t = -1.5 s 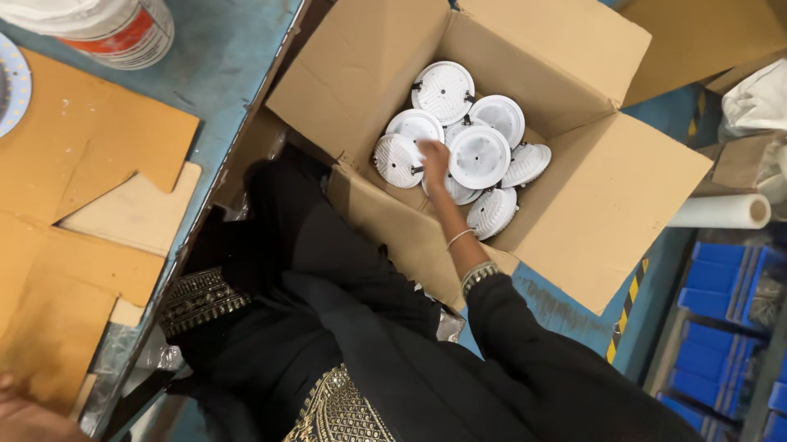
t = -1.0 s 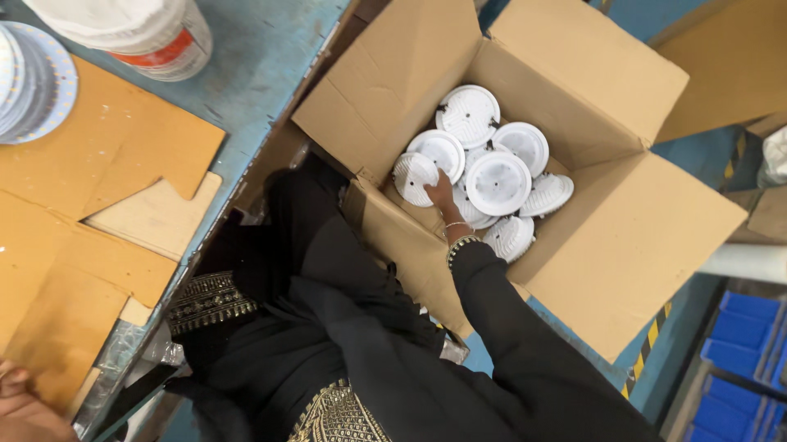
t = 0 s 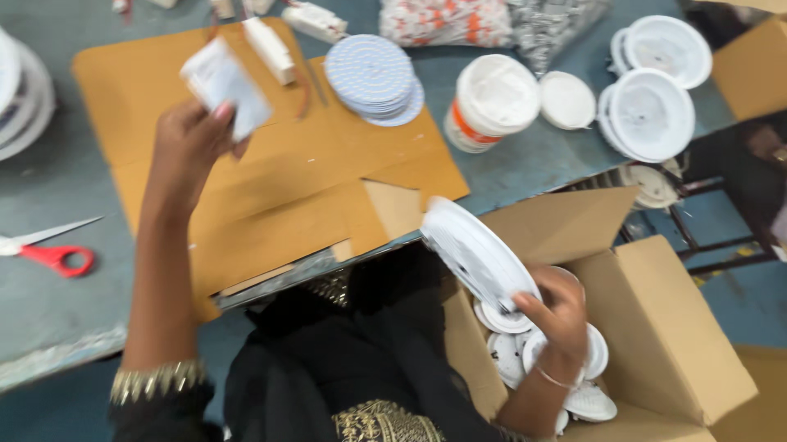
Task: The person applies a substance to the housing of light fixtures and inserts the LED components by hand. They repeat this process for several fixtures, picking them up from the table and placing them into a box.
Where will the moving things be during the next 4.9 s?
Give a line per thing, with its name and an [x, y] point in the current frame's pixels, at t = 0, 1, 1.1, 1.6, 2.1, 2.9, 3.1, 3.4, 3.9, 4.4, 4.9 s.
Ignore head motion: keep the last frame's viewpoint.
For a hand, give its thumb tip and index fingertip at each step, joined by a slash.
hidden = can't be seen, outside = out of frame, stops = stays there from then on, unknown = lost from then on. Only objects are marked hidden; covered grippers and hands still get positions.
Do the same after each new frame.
white round light housing: [480, 255] [274, 177] [274, 177] [274, 177] [283, 176] [276, 185] [278, 186] [278, 185] [282, 188] stops
flat metal scraper: [228, 88] [313, 120] [322, 131] [309, 159] [317, 175] [476, 78] [477, 84] [465, 93] [510, 73] [534, 52] [524, 61]
left hand: [226, 112]/[234, 125] [300, 137]/[287, 158] [305, 148]/[298, 164] [256, 106]/[243, 136] [291, 129]/[269, 155] [282, 134]/[259, 159] [284, 134]/[261, 159] [284, 135]/[259, 160] [288, 136]/[261, 161] stops
right hand: [510, 296]/[508, 279] [320, 151]/[322, 120] [320, 147]/[324, 131] [333, 187]/[311, 156] [336, 195]/[323, 181] [489, 80]/[478, 70] [493, 86]/[486, 80] [472, 100]/[479, 92] [509, 73]/[512, 62] [537, 47]/[541, 40] [524, 56]/[526, 47]

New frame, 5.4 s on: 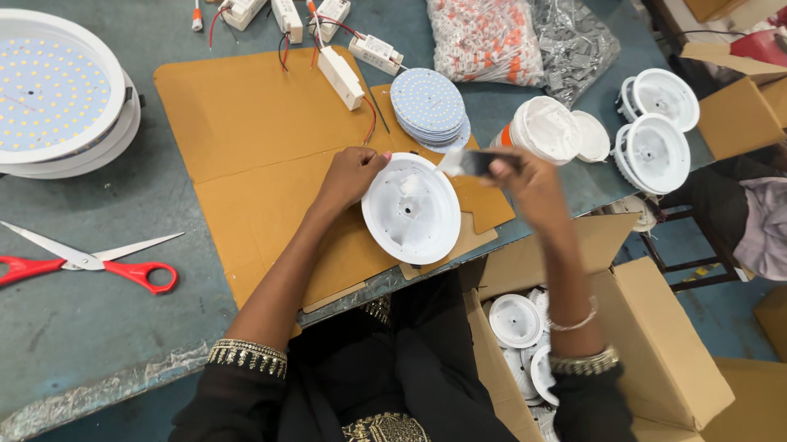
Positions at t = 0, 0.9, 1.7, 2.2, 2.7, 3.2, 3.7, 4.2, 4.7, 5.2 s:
flat metal scraper: [477, 163] [436, 200] [398, 218] [447, 198] [429, 181] [409, 227] [443, 225] [432, 247] [448, 186] [438, 234]
left hand: [388, 155]/[368, 181] [390, 154]/[368, 180] [391, 156]/[378, 178] [400, 157]/[381, 181] [406, 159]/[387, 181] [402, 158]/[382, 178] [397, 159]/[377, 181] [401, 161]/[383, 184] [400, 161]/[381, 183] [402, 161]/[388, 182]
right hand: [496, 161]/[488, 152] [461, 208]/[445, 196] [405, 245]/[393, 229] [447, 187]/[448, 202] [421, 184]/[428, 189] [435, 244]/[400, 227] [468, 239]/[446, 222] [434, 256]/[434, 245] [446, 194]/[446, 186] [444, 243]/[443, 231]

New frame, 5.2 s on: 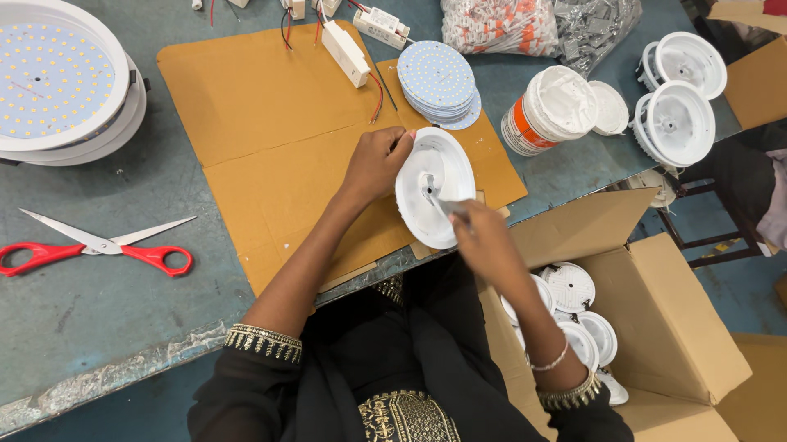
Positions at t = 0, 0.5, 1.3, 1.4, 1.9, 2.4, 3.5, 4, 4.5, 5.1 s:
flat metal scraper: [450, 207] [441, 216] [462, 211] [469, 183] [444, 193] [433, 165] [469, 233] [445, 221] [439, 200] [456, 186]
right hand: [457, 217]/[455, 204] [451, 231]/[439, 212] [463, 217]/[451, 204] [468, 187]/[460, 172] [454, 211]/[447, 191] [428, 164]/[433, 161] [480, 235]/[453, 216] [443, 236]/[442, 199] [446, 211]/[430, 190] [462, 198]/[454, 182]

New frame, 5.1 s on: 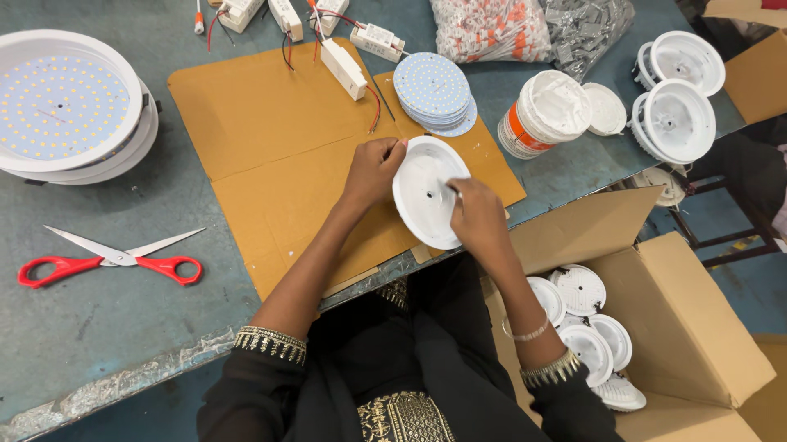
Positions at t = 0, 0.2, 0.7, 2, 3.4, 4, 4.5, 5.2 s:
white round light housing: [432, 193] [436, 195] [471, 213] stops
flat metal scraper: [451, 188] [470, 208] [501, 187] [539, 195] [463, 235] [466, 230] [474, 288] [474, 269]
round LED board: [430, 83] [430, 83] [430, 83] [403, 174] [409, 217] [421, 227] [412, 222] [410, 220]
left hand: [405, 142]/[390, 165] [403, 143]/[393, 159] [410, 102]/[387, 87] [381, 194]/[450, 145] [395, 221]/[433, 206] [412, 231]/[450, 219] [402, 224]/[437, 209] [390, 226]/[434, 201]
right hand: [457, 199]/[449, 183] [469, 215]/[466, 199] [508, 188]/[505, 179] [549, 200]/[541, 186] [478, 248]/[467, 224] [480, 241]/[467, 221] [478, 289]/[461, 267] [481, 273]/[468, 252]

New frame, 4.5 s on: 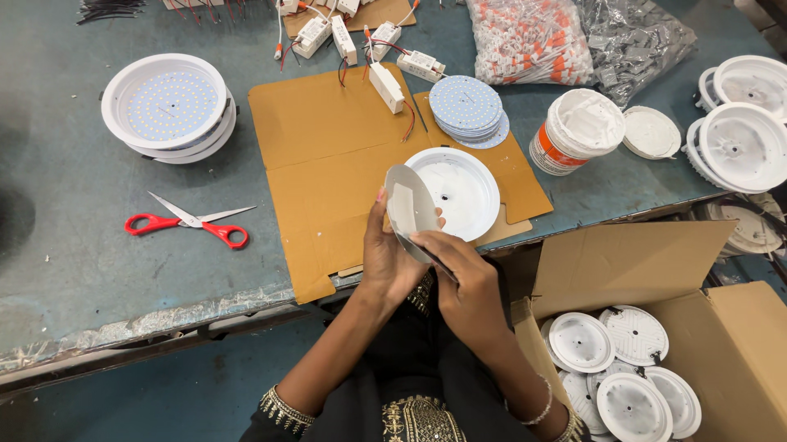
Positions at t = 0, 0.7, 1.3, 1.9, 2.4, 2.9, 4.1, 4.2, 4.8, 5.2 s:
flat metal scraper: [433, 257] [441, 244] [458, 200] [475, 230] [414, 239] [422, 237] [400, 238] [398, 262] [451, 212] [454, 216]
round LED board: [412, 214] [406, 210] [427, 226] [400, 207] [387, 199] [373, 191] [392, 193] [388, 190] [364, 191] [366, 191]
left hand: [378, 195]/[420, 191] [361, 192]/[413, 180] [418, 242]/[425, 185] [373, 219]/[407, 177] [373, 237]/[380, 158] [351, 218]/[362, 158] [382, 224]/[378, 160] [371, 218]/[375, 158] [318, 209]/[367, 154] [312, 206]/[373, 152]
right hand: [439, 261]/[419, 234] [449, 250]/[434, 225] [446, 201]/[449, 199] [461, 233]/[462, 228] [410, 246]/[411, 226] [427, 249]/[426, 236] [409, 264]/[404, 232] [402, 275]/[399, 240] [459, 219]/[447, 208] [460, 223]/[449, 212]

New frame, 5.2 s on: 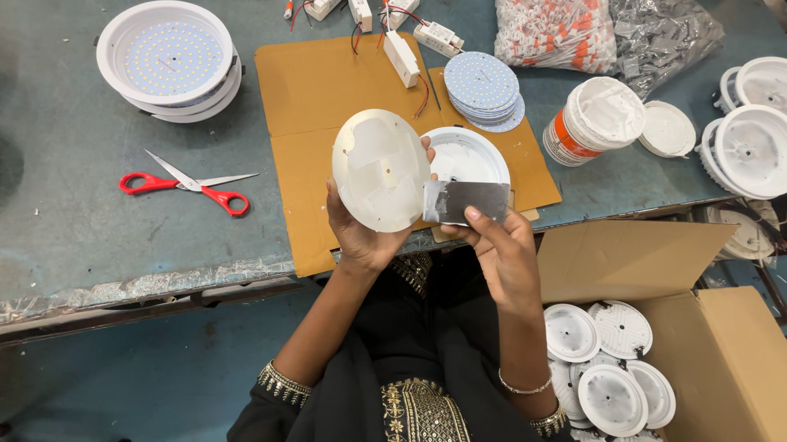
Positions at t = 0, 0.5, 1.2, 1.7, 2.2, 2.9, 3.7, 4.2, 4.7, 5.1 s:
flat metal scraper: [467, 203] [444, 209] [444, 214] [460, 204] [475, 200] [539, 183] [503, 169] stops
round LED board: [381, 171] [396, 179] [399, 180] [399, 180] [390, 175] [315, 184] [260, 199] [136, 239] [122, 228] [139, 194]
red-handled scissors: [191, 184] [191, 184] [191, 184] [191, 184] [191, 184] [191, 184] [191, 184] [190, 178] [226, 166] [309, 145]
left hand: [326, 182]/[389, 130] [356, 201]/[407, 144] [361, 203]/[409, 146] [356, 199]/[409, 143] [330, 178]/[406, 139] [252, 196]/[320, 144] [209, 229]/[252, 157] [194, 232]/[43, 231] [170, 205]/[28, 232] [205, 177]/[48, 199]
right hand: [473, 210]/[462, 198] [449, 219]/[441, 217] [451, 222]/[443, 218] [467, 210]/[461, 209] [475, 206]/[479, 192] [547, 180]/[549, 177] [554, 161]/[579, 154] [219, 200]/[217, 161] [247, 180]/[252, 161] [322, 136]/[326, 134]

